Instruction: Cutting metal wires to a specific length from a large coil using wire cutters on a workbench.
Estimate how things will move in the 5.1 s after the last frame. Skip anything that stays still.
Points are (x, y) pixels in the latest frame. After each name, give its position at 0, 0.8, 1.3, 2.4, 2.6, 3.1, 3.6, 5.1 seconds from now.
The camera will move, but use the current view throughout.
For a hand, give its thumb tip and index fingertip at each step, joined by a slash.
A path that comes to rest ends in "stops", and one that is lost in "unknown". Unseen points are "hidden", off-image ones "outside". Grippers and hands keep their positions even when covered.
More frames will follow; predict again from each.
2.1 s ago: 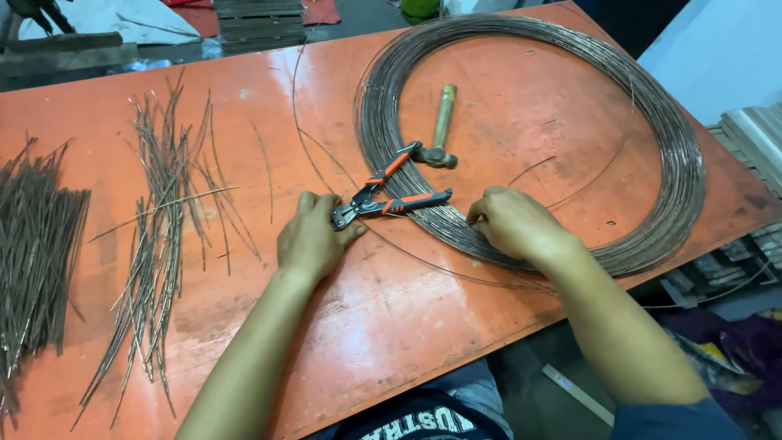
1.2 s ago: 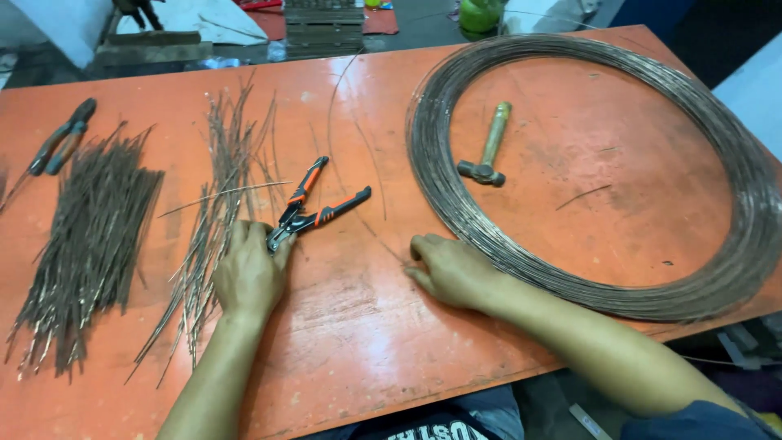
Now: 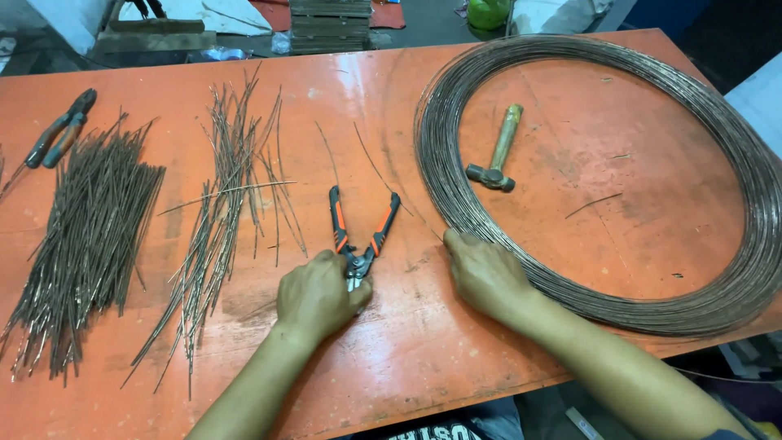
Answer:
orange and black wire cutters: (360, 251) (412, 281) stops
long loose strand of the wire coil: (428, 229) (412, 203) (395, 207) (416, 206) (419, 200) (406, 208) (382, 225) (406, 238)
short guide wire piece: (376, 169) (376, 169) (376, 169) (376, 169) (371, 161) (284, 140) (287, 226) hidden
short thin wire piece: (330, 156) (330, 156) (324, 144) (318, 136) (320, 138) hidden hidden hidden
left hand: (365, 286)/(343, 283) (348, 185)/(344, 160) (340, 168)/(332, 156) (336, 165)/(337, 147) (376, 167)/(357, 151) (297, 178)/(301, 153) (292, 185)/(280, 170) (429, 285)/(420, 290)
right hand: (457, 258)/(446, 248) (427, 223)/(420, 211) (413, 236)/(403, 217) (426, 233)/(428, 223) (426, 218)/(429, 217) (417, 230)/(414, 223) (408, 258)/(401, 238) (378, 176)/(372, 173)

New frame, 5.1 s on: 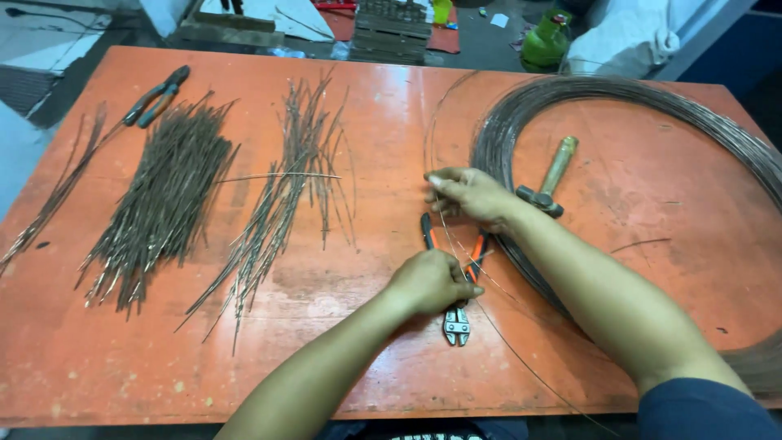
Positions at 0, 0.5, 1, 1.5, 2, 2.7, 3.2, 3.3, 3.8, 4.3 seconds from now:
long loose strand of the wire coil: (455, 244) (433, 252) (473, 265) (459, 256) (443, 275) (462, 258) (441, 256) (439, 261) (456, 235) (422, 255)
left hand: (473, 291)/(462, 295) (420, 183)/(414, 188) (475, 278)/(467, 289) (430, 220)/(423, 216) (433, 206)/(429, 207) (442, 255)/(435, 261) (423, 185)/(423, 187) (433, 197)/(432, 201) (464, 274)/(463, 273) (421, 195)/(417, 193)
right hand: (435, 182)/(428, 179) (478, 331)/(467, 316) (487, 194)/(477, 198) (445, 241)/(435, 232) (474, 323)/(471, 314) (446, 201)/(435, 191) (469, 350)/(482, 333) (468, 325)/(475, 326) (444, 176)/(444, 166) (442, 321)/(441, 299)

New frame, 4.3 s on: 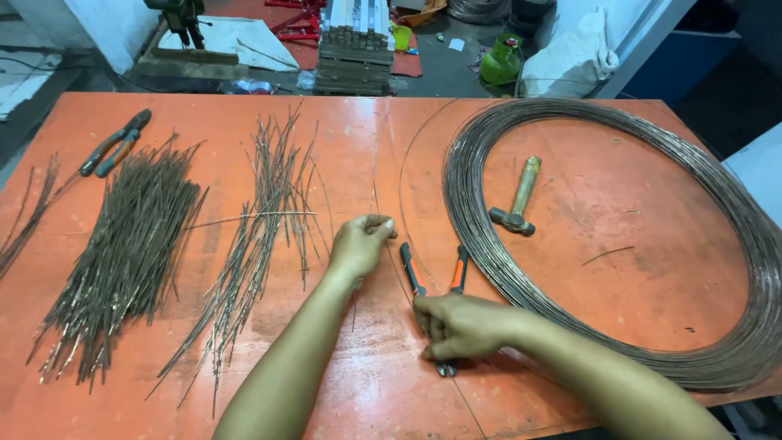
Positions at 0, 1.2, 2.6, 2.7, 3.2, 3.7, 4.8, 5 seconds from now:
orange and black wire cutters: (434, 296) (434, 296) (434, 296) (434, 296) (434, 296) (434, 296) (425, 287) (405, 237)
long loose strand of the wire coil: (403, 287) (374, 258) (352, 277) (351, 277) (350, 278) (349, 280) (355, 304) (352, 298)
short guide wire piece: (356, 299) (350, 250) (327, 251) (327, 254) (326, 252) (325, 251) (326, 257) (321, 253)
left hand: (396, 227)/(393, 225) (370, 209)/(374, 200) (309, 170)/(318, 158) (303, 171)/(310, 159) (301, 168)/(306, 165) (295, 167)/(304, 168) (291, 168)/(301, 167) (290, 165)/(299, 163)
right hand: (429, 355)/(425, 332) (380, 286)/(375, 282) (371, 314)/(375, 312) (370, 311)/(372, 311) (369, 313)/(372, 314) (372, 319)/(375, 318) (452, 288)/(454, 269) (432, 247)/(447, 237)

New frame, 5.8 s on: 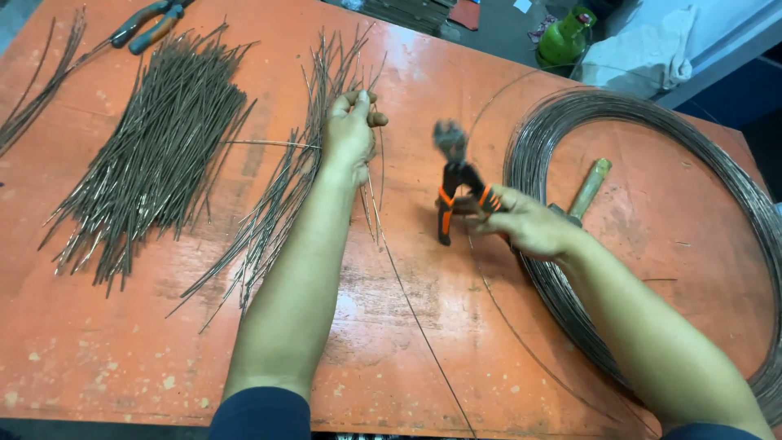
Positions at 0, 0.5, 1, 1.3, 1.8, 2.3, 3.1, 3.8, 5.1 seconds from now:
orange and black wire cutters: (459, 181) (424, 210) (426, 232) (419, 229) (413, 223) (418, 219) (427, 150) (411, 154) (434, 205)
long loose strand of the wire coil: (389, 253) (383, 250) (384, 249) (385, 250) (380, 247) (387, 249) (384, 262) (366, 256) (355, 260)
short guide wire piece: (370, 202) (362, 199) (361, 192) (363, 191) (362, 188) (364, 184) (367, 242) (359, 220) (338, 200)
left hand: (361, 94)/(374, 97) (336, 70)/(347, 72) (341, 73)/(352, 75) (347, 75)/(358, 77) (348, 76)/(359, 79) (332, 77)/(342, 77) (373, 167)/(383, 169) (356, 157)/(370, 158) (323, 110)/(339, 113)
right hand: (476, 229)/(466, 212) (463, 246)/(452, 194) (454, 255)/(428, 231) (447, 253)/(423, 232) (439, 246)/(431, 240) (448, 247)/(440, 238) (444, 179)/(443, 177) (427, 180)/(434, 182) (442, 220)/(465, 203)

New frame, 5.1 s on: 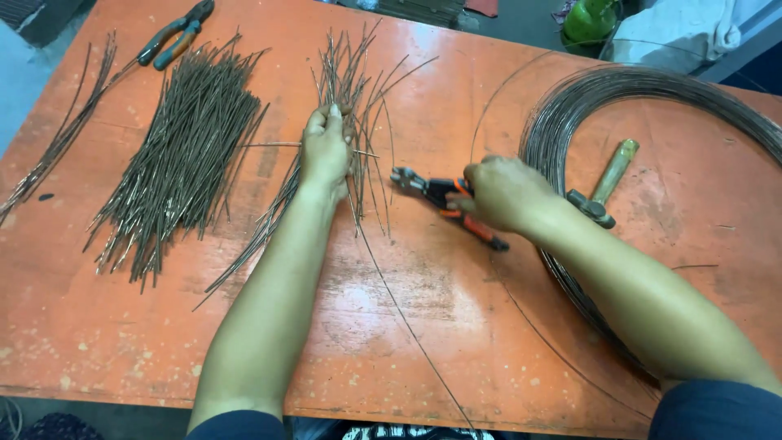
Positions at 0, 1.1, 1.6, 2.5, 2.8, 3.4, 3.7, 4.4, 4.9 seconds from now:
orange and black wire cutters: (445, 196) (432, 236) (418, 229) (417, 195) (419, 192) (418, 185) (417, 188) (418, 186) (413, 198)
long loose strand of the wire coil: (370, 254) (385, 252) (384, 253) (395, 254) (393, 258) (389, 264) (388, 269) (384, 261) (384, 260)
short guide wire piece: (351, 196) (352, 164) (352, 161) (374, 191) (375, 198) (375, 206) (377, 212) (374, 204) (356, 208)
left hand: (332, 108)/(347, 110) (326, 56)/(344, 60) (326, 58)/(343, 60) (373, 151)/(374, 138) (376, 145)/(379, 134) (371, 143)/(382, 152) (376, 149)/(381, 151) (373, 145)/(379, 147) (328, 125)/(335, 127)
right hand: (454, 211)/(478, 192) (451, 267)/(437, 237) (434, 257)/(422, 235) (430, 218)/(423, 204) (431, 218)/(422, 196) (432, 216)/(429, 197) (427, 217)/(429, 198) (419, 207)/(424, 195) (416, 233)/(430, 232)

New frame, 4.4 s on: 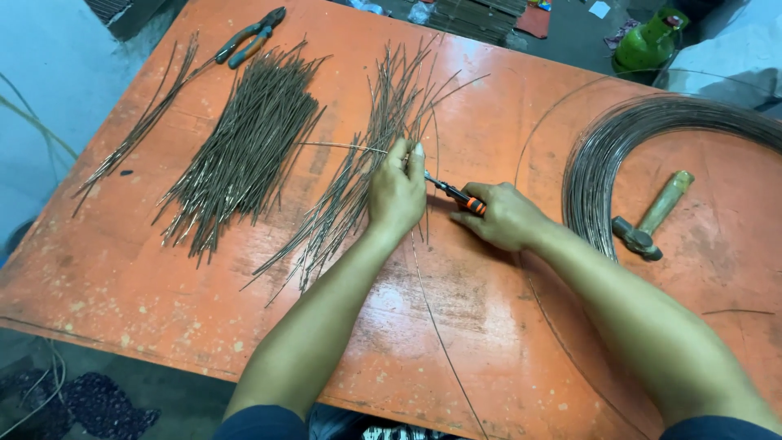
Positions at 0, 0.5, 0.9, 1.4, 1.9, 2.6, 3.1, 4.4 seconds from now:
orange and black wire cutters: (456, 196) (449, 206) (423, 227) (402, 166) (356, 149) (358, 139) (416, 160) (470, 192)
long loose strand of the wire coil: (417, 263) (415, 263) (412, 257) (405, 245) (373, 242) (374, 244) (411, 240) (410, 252)
short guide wire piece: (413, 208) (393, 211) hidden hidden hidden hidden (375, 204) (399, 194)
freshly cut wire length: hidden hidden (350, 80) (263, 99) (133, 144) (186, 117) stops
left hand: (419, 151)/(423, 154) (377, 130)/(382, 132) (357, 111)/(364, 119) (280, 126)/(286, 132) (149, 159)/(165, 166) (170, 142)/(131, 131) (389, 131)/(396, 133) (398, 108)/(407, 110)
right hand: (455, 215)/(460, 205) (450, 240)/(463, 241) (413, 270)/(419, 266) (391, 212)/(395, 208) (352, 186)/(355, 185) (351, 182)/(353, 178) (406, 200)/(410, 194) (476, 223)/(480, 226)

